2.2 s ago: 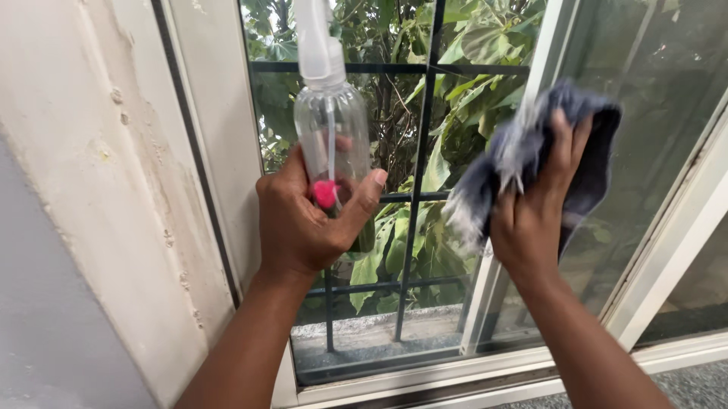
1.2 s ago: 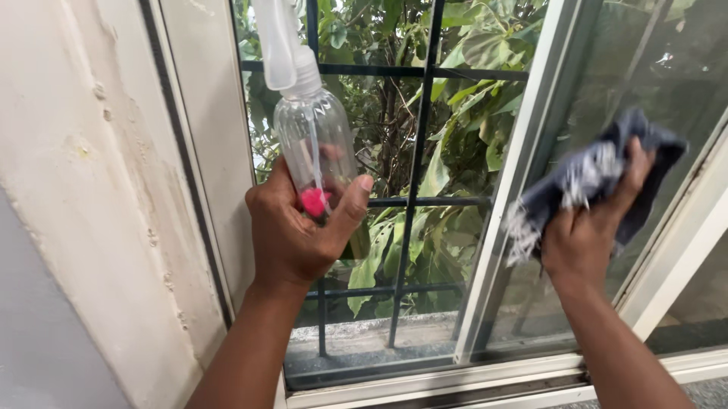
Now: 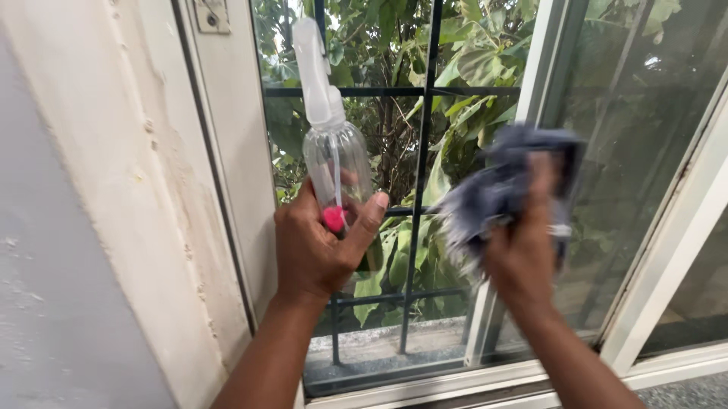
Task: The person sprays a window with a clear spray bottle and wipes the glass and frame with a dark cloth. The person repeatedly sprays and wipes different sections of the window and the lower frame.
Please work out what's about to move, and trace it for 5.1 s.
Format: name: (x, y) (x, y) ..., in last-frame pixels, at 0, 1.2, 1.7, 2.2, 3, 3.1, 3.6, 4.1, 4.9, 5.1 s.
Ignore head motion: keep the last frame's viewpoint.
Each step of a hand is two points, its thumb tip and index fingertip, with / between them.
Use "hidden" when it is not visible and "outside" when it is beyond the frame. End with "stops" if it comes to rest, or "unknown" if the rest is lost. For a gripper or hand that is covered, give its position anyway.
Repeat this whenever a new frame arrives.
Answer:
clear spray bottle: (338, 153) (470, 163) (485, 156) (500, 137) (512, 150) (511, 153) (511, 167) (526, 165) (569, 150) (531, 146)
dark blue fringed cloth: (512, 193) (394, 149) (409, 159) (338, 170) (375, 225) (375, 237) (390, 222) (450, 237) (486, 199) (464, 193)
left hand: (380, 197)/(352, 181) (378, 190)/(371, 168) (375, 186)/(401, 138) (332, 195)/(298, 139) (369, 246)/(345, 198) (364, 256)/(356, 212) (377, 244)/(366, 192) (414, 250)/(441, 212) (457, 217)/(473, 170) (458, 214)/(458, 179)
right hand: (496, 216)/(540, 157) (447, 222)/(442, 198) (465, 224)/(507, 204) (481, 212)/(517, 190) (491, 221)/(530, 197) (491, 223)/(529, 200) (492, 234)/(524, 209) (508, 236)/(531, 209) (539, 223)/(558, 199) (512, 227)/(530, 200)

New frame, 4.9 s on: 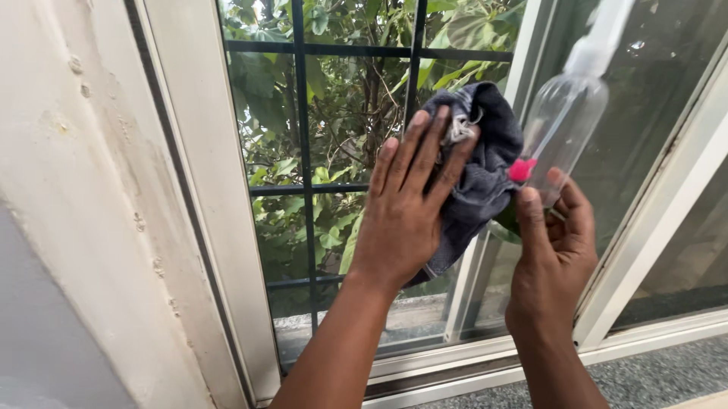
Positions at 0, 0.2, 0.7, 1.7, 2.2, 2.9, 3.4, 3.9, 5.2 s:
clear spray bottle: (563, 116) (524, 110) (388, 112) (364, 131) (359, 130) (353, 125) (355, 123) (355, 126) (299, 147)
dark blue fringed cloth: (472, 170) (449, 163) (434, 140) (464, 182) (540, 193) (602, 106) (620, 125) (567, 125) (468, 159)
left hand: (441, 190)/(460, 138) (442, 187)/(443, 147) (381, 205)/(393, 160) (388, 176)/(371, 146) (387, 172)/(369, 154) (384, 166)/(363, 147) (388, 171)/(366, 151) (388, 172)/(362, 157) (331, 189)/(300, 183)
right hand: (528, 196)/(547, 170) (500, 199)/(520, 170) (392, 201)/(414, 172) (452, 217)/(482, 174) (502, 220)/(539, 183) (556, 155)/(602, 128) (581, 172)/(613, 144) (527, 176)/(570, 157) (421, 184)/(470, 171)

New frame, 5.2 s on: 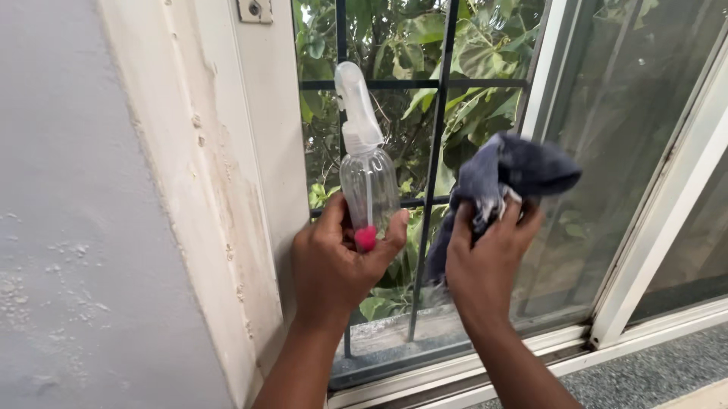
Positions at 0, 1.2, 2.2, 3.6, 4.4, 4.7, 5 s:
clear spray bottle: (369, 182) (415, 183) (408, 181) (376, 194) (366, 194) stops
dark blue fringed cloth: (506, 182) (545, 217) (626, 181) (477, 174) (500, 214) (470, 222) (462, 181)
left hand: (402, 218)/(367, 213) (448, 213)/(406, 216) (445, 217)/(407, 213) (414, 226)/(374, 228) (403, 226)/(363, 221) stops
right hand: (465, 206)/(507, 192) (522, 244)/(562, 199) (595, 196)/(626, 190) (453, 213)/(486, 185) (466, 228)/(497, 220) (455, 248)/(486, 220) (448, 220)/(488, 187)

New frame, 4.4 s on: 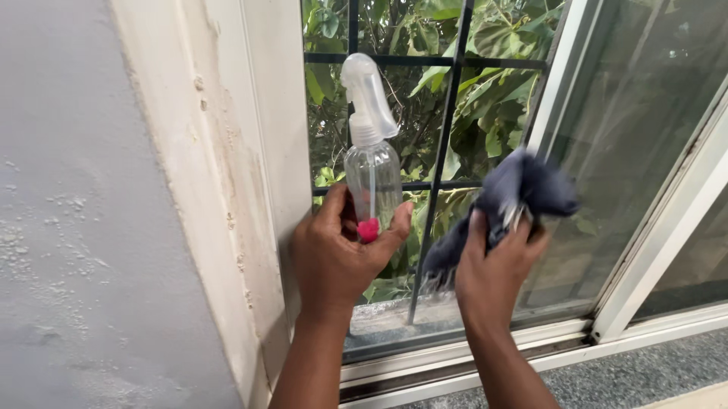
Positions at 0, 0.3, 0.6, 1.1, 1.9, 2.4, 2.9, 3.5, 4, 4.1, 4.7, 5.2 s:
clear spray bottle: (373, 173) (374, 167) (374, 169) (372, 171) (388, 177) (387, 177) (389, 174) (432, 155) (456, 174) (453, 178) (534, 145) (534, 152)
dark blue fringed cloth: (512, 202) (480, 209) (474, 165) (535, 162) (607, 202) (630, 180) (633, 171) (471, 108) (433, 126) (433, 131) (414, 171) (424, 175)
left hand: (409, 208)/(369, 201) (409, 204)/(369, 206) (409, 205)/(372, 202) (410, 201)/(371, 210) (422, 202)/(374, 208) (422, 200)/(373, 206) (433, 198)/(380, 210) (428, 202)/(418, 152) (414, 177)/(396, 142) (413, 192)/(404, 139) (379, 216)/(364, 154) (367, 197)/(416, 152)
right hand: (475, 215)/(508, 208) (462, 234)/(497, 208) (456, 205)/(501, 173) (505, 202)/(537, 178) (569, 206)/(608, 206) (595, 210)/(631, 190) (589, 199)/(632, 180) (429, 271)/(443, 162) (452, 273)/(441, 178) (452, 279)/(444, 178) (476, 196)/(563, 152) (476, 202)/(566, 162)

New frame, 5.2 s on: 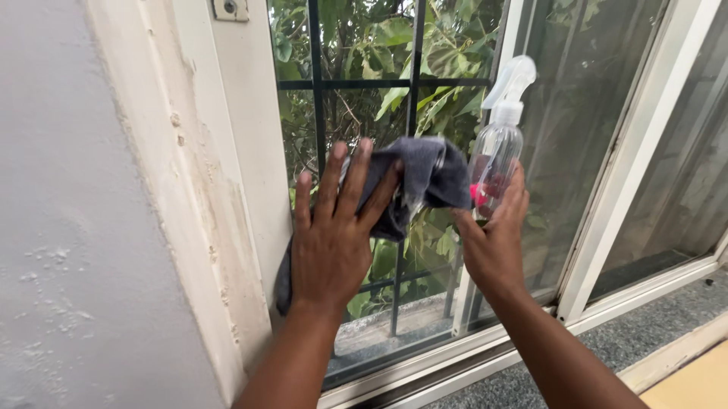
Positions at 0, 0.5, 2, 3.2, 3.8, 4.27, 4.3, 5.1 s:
clear spray bottle: (496, 153) (499, 156) (425, 134) (436, 157) (424, 156) (414, 200) (410, 203) (399, 221)
dark blue fringed cloth: (404, 184) (424, 174) (466, 200) (551, 190) (545, 179) (484, 224) (481, 227) (493, 246)
left hand: (352, 211)/(394, 163) (384, 207)/(405, 155) (447, 191)/(400, 187) (454, 201)/(403, 193) (451, 199)/(398, 195) (455, 236)/(403, 233) (453, 237)/(402, 235) (439, 247)/(389, 258)
right hand: (452, 204)/(524, 160) (457, 206)/(526, 163) (442, 225)/(458, 179) (540, 195)/(587, 160) (534, 187)/(552, 166) (495, 226)/(518, 197) (480, 237)/(508, 203) (508, 237)/(521, 219)

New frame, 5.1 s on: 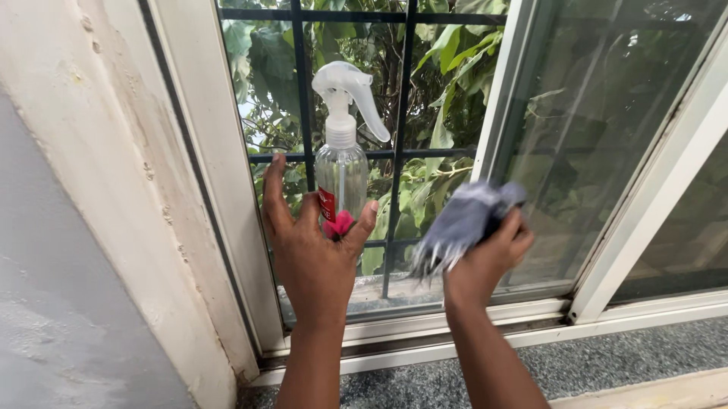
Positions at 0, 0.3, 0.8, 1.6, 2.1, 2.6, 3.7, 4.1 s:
clear spray bottle: (341, 173) (345, 178) (347, 176) (349, 175) (346, 215) (342, 222) (343, 243) (345, 246)
dark blue fringed cloth: (469, 222) (486, 221) (539, 216) (483, 212) (460, 229) (446, 223) (500, 219) (503, 222)
left hand: (376, 205)/(329, 209) (377, 206)/(328, 206) (378, 207)/(328, 210) (380, 214)/(330, 210) (370, 250)/(323, 237) (361, 258)/(320, 259) (363, 273)/(318, 263) (365, 277)/(320, 269)
right hand: (485, 214)/(507, 197) (485, 235)/(506, 199) (544, 216)/(569, 190) (482, 230)/(492, 205) (445, 253)/(466, 228) (423, 247)/(437, 213) (493, 235)/(501, 208) (497, 221)/(501, 208)

